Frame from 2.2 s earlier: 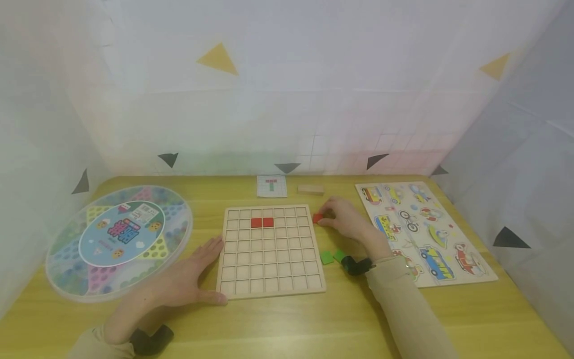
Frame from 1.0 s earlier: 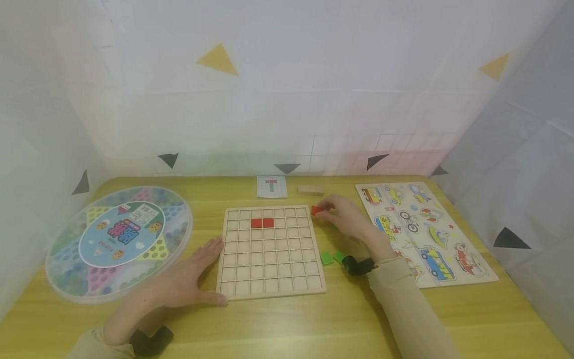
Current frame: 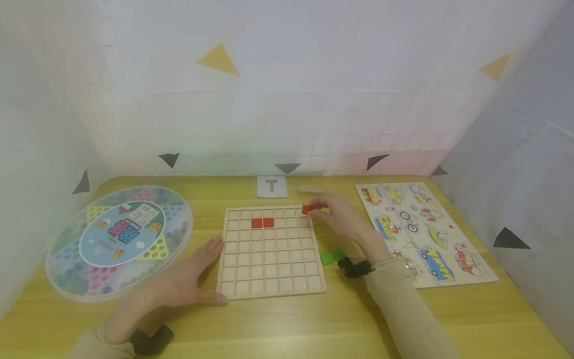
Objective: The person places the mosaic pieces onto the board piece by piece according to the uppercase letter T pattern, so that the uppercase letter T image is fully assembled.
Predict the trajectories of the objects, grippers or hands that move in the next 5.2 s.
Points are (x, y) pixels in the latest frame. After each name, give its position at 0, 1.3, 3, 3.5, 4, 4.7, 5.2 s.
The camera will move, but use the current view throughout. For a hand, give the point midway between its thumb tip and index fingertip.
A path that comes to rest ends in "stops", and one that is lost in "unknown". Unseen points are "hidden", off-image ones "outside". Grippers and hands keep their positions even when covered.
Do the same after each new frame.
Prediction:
red square mosaic tile: (307, 209) (281, 209) (279, 219) stops
right hand: (313, 212) (288, 211) (284, 220) stops

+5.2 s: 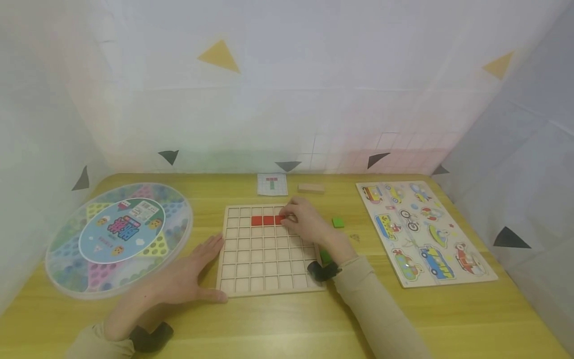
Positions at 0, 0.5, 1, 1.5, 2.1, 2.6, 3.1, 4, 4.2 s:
right hand: (286, 220) (286, 220) (290, 213) (317, 204) (338, 207) (345, 215) (345, 222) stops

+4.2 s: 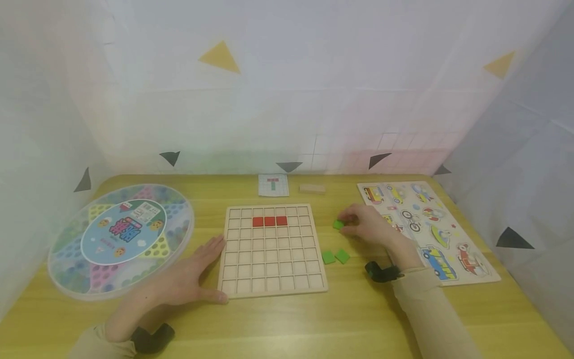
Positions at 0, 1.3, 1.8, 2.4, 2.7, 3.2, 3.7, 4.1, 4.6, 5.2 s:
green square mosaic tile: (338, 224) (336, 224) (332, 223) (327, 222) (320, 223) (295, 221) (283, 223) (273, 224) (269, 225) (267, 230)
right hand: (345, 224) (344, 222) (341, 219) (336, 219) (329, 220) (304, 219) (291, 221) (282, 222) (277, 223) (274, 228)

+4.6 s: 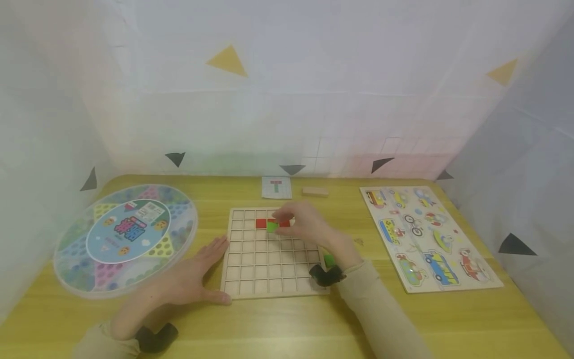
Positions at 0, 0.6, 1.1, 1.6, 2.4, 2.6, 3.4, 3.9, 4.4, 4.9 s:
right hand: (280, 225) (277, 230) (278, 231) (278, 232) (279, 232) (279, 232) (279, 232) (287, 221) (309, 227) (340, 236)

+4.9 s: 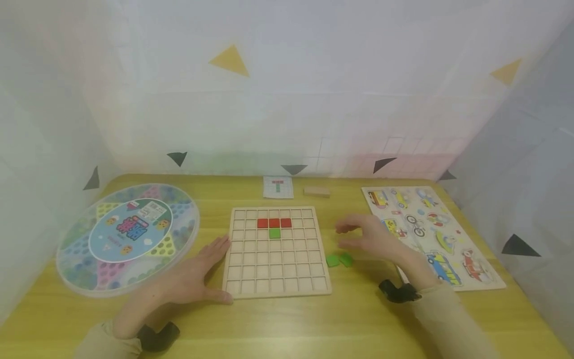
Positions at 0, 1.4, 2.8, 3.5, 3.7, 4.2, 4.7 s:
right hand: (342, 236) (351, 250) (349, 253) (348, 253) (348, 254) (348, 252) (348, 249)

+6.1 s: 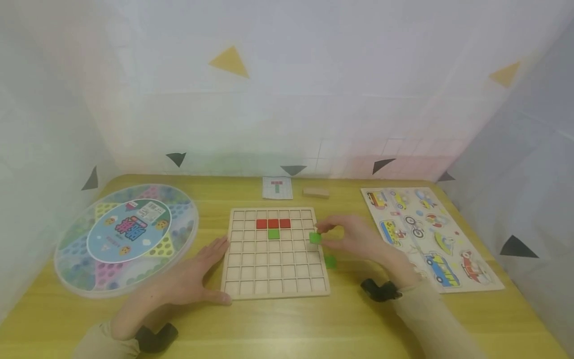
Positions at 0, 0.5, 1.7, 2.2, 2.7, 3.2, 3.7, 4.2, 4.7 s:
green square mosaic tile: (315, 238) (298, 237) (276, 238) (273, 242) stops
right hand: (325, 237) (307, 234) (282, 236) (281, 242) stops

